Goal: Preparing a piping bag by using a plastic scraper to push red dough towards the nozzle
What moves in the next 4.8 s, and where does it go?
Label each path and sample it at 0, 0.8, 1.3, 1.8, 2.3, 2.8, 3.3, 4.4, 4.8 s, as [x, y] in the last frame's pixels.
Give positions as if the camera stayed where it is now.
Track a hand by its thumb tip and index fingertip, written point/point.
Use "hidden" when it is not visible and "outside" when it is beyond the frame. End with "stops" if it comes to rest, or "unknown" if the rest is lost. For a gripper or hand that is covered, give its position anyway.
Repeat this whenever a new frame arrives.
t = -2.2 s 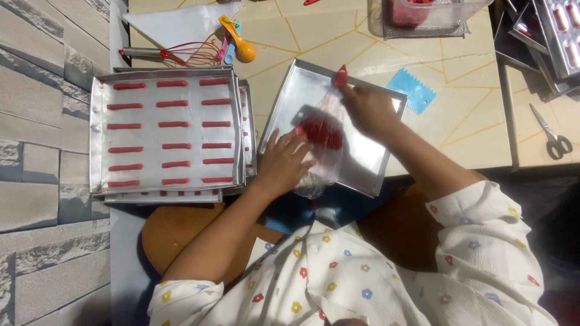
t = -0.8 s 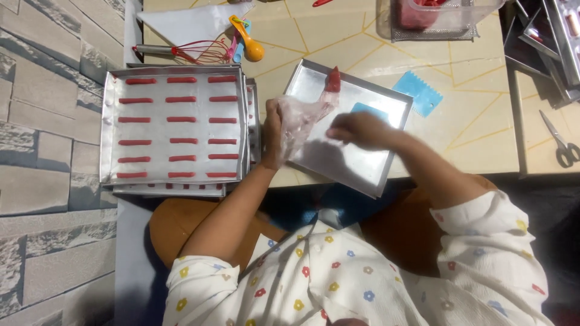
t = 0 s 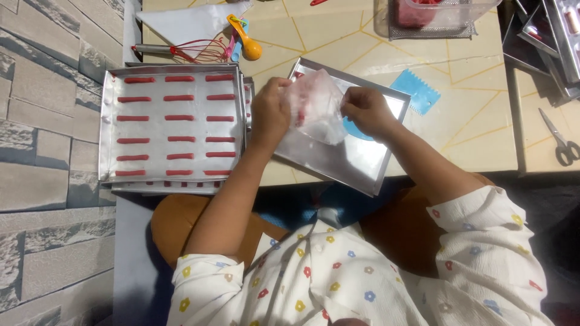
clear piping bag with red dough: [314, 107] [304, 90] [305, 95] [311, 103] [311, 101] [313, 101] [309, 99] [317, 102] [316, 104]
left hand: [282, 93]/[290, 83] [260, 81]/[260, 69] [277, 90]/[280, 82] [301, 95]/[303, 94] [294, 88]/[298, 89] [298, 93]/[298, 93] [291, 91]/[293, 91] [301, 96]/[300, 95] [302, 98]/[302, 94]
right hand: [342, 105]/[343, 112] [353, 92]/[356, 98] [364, 78]/[362, 68] [319, 127]/[314, 116] [315, 135]/[313, 126] [321, 126]/[316, 118] [319, 127]/[306, 111] [324, 129]/[322, 121] [325, 131]/[325, 123]

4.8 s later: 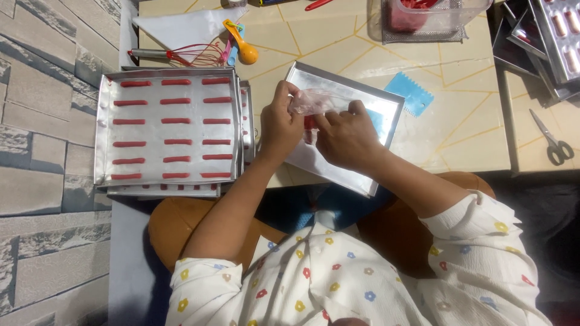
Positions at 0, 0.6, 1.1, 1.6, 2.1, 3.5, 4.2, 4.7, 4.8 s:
clear piping bag with red dough: [312, 106] [313, 107] [304, 111] [303, 103] [307, 110] [302, 104] [304, 104] [319, 95] [316, 97]
left hand: [298, 100]/[297, 96] [297, 106]/[299, 99] [279, 90]/[282, 82] [269, 92]/[249, 59] [280, 88]/[260, 60] [274, 87]/[260, 67] [278, 87]/[264, 68] [271, 83]/[257, 60] [267, 79]/[250, 56]
right hand: [321, 132]/[321, 125] [320, 129]/[325, 124] [317, 137]/[321, 137] [335, 94]/[333, 115] [346, 94]/[339, 110] [328, 107]/[331, 116] [338, 107]/[335, 78] [368, 73]/[371, 53] [368, 75]/[368, 50]

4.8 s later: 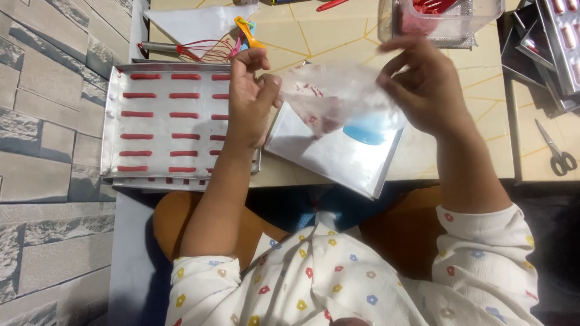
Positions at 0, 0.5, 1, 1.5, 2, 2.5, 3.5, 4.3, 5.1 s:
clear piping bag with red dough: [327, 98] [331, 98] [321, 100] [331, 117] [325, 118] [292, 120] [324, 138] [336, 127] [290, 118]
left hand: [279, 78]/[264, 54] [281, 79]/[266, 56] [282, 84]/[259, 54] [324, 119]/[310, 79] [303, 86]/[346, 102] [288, 94]/[295, 100] [326, 122]/[327, 122] [337, 138]/[342, 135] [282, 88]/[270, 85]
right hand: [380, 79]/[382, 54] [378, 84]/[379, 71] [366, 76]/[366, 77] [334, 115]/[329, 109] [341, 114]/[332, 112] [306, 157]/[302, 160] [326, 117]/[320, 119] [349, 87]/[340, 89] [315, 131]/[316, 131]

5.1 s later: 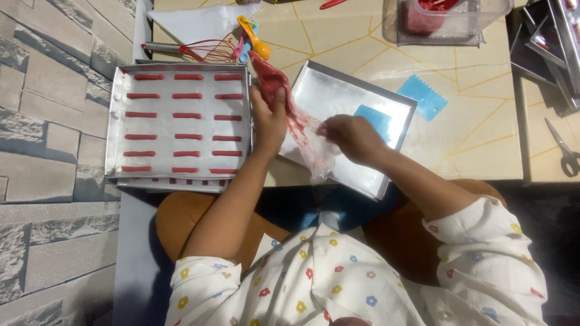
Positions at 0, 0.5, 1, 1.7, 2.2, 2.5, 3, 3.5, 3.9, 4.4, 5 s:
clear piping bag with red dough: [292, 118] [304, 120] [339, 136] [350, 127] [348, 120] [351, 110] [356, 97] [364, 99] [354, 116] [329, 114] [330, 119]
blue smooth-edged plastic scraper: [373, 122] [373, 122] [373, 122] [373, 122] [373, 122] [373, 122] [373, 122] [373, 122] [373, 122] [376, 120] [374, 109]
left hand: [284, 88]/[272, 84] [282, 86]/[274, 87] [338, 117]/[331, 97] [334, 141]/[330, 135] [298, 157]/[298, 158] [288, 157]/[287, 162] [318, 129]/[317, 129] [323, 139]/[319, 140] [318, 136]/[298, 118] [315, 143]/[315, 129] [340, 190]/[339, 157]
right hand: [318, 131]/[319, 131] [347, 117]/[347, 135] [336, 111]/[331, 110] [359, 88]/[355, 88] [360, 75]/[358, 73] [380, 59]/[377, 66] [400, 56]/[390, 65] [403, 50]/[396, 58] [371, 66]/[370, 77] [367, 112]/[372, 99] [376, 124]/[380, 100]

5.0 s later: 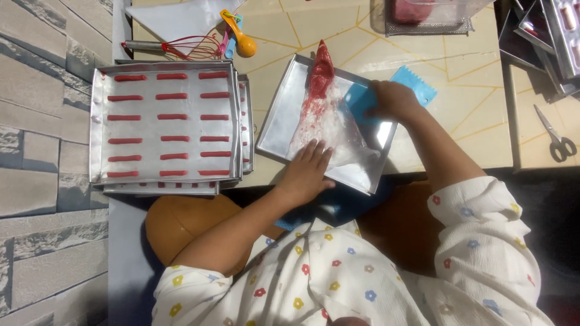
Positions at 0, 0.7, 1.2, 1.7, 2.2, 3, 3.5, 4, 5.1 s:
clear piping bag with red dough: [321, 113] [320, 101] stops
blue smooth-edged plastic scraper: [363, 104] [308, 113] [292, 146] [293, 126] [285, 146] [294, 140] [295, 136] [295, 119] [294, 139]
left hand: [334, 185]/[331, 151] [330, 188]/[307, 157] [323, 186]/[305, 182] [324, 187]/[307, 170] [315, 184]/[302, 182] [319, 187]/[305, 175] [319, 187]/[307, 165] [322, 187]/[310, 159] [317, 185]/[305, 170]
right hand: [367, 116]/[371, 91] [326, 117]/[317, 114] [304, 158]/[299, 144] [313, 134]/[305, 125] [301, 152]/[298, 145] [314, 148]/[307, 140] [312, 139]/[312, 140] [313, 124]/[311, 120] [317, 145]/[314, 144]

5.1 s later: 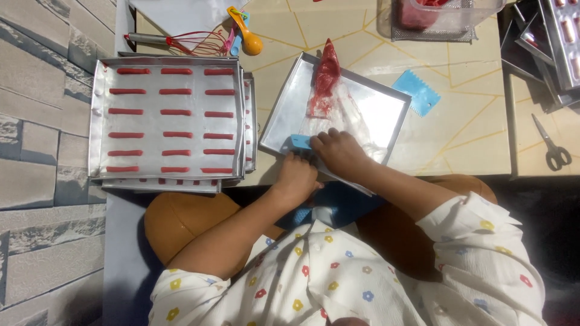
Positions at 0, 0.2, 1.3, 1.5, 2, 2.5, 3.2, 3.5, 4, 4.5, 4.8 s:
blue smooth-edged plastic scraper: [305, 141] [309, 126] [308, 144] [307, 136] [303, 144] [317, 114] [302, 135] [302, 130] [306, 116] [318, 101] [308, 138]
left hand: [319, 187]/[307, 171] [322, 188]/[311, 163] [336, 194]/[312, 183] [338, 195]/[316, 179] [335, 195]/[316, 180] [323, 156]/[310, 148] [305, 152]/[305, 157] [300, 157]/[302, 163] [304, 160]/[307, 165] [293, 157]/[290, 155] [336, 195]/[322, 171]
right hand: [321, 147]/[317, 146] [324, 132]/[320, 130] [322, 157]/[321, 147] [321, 146]/[319, 138] [320, 152]/[319, 146] [333, 119]/[332, 118] [316, 141]/[306, 133] [317, 137]/[306, 125] [320, 125]/[314, 115] [331, 109]/[329, 104] [322, 143]/[315, 138]

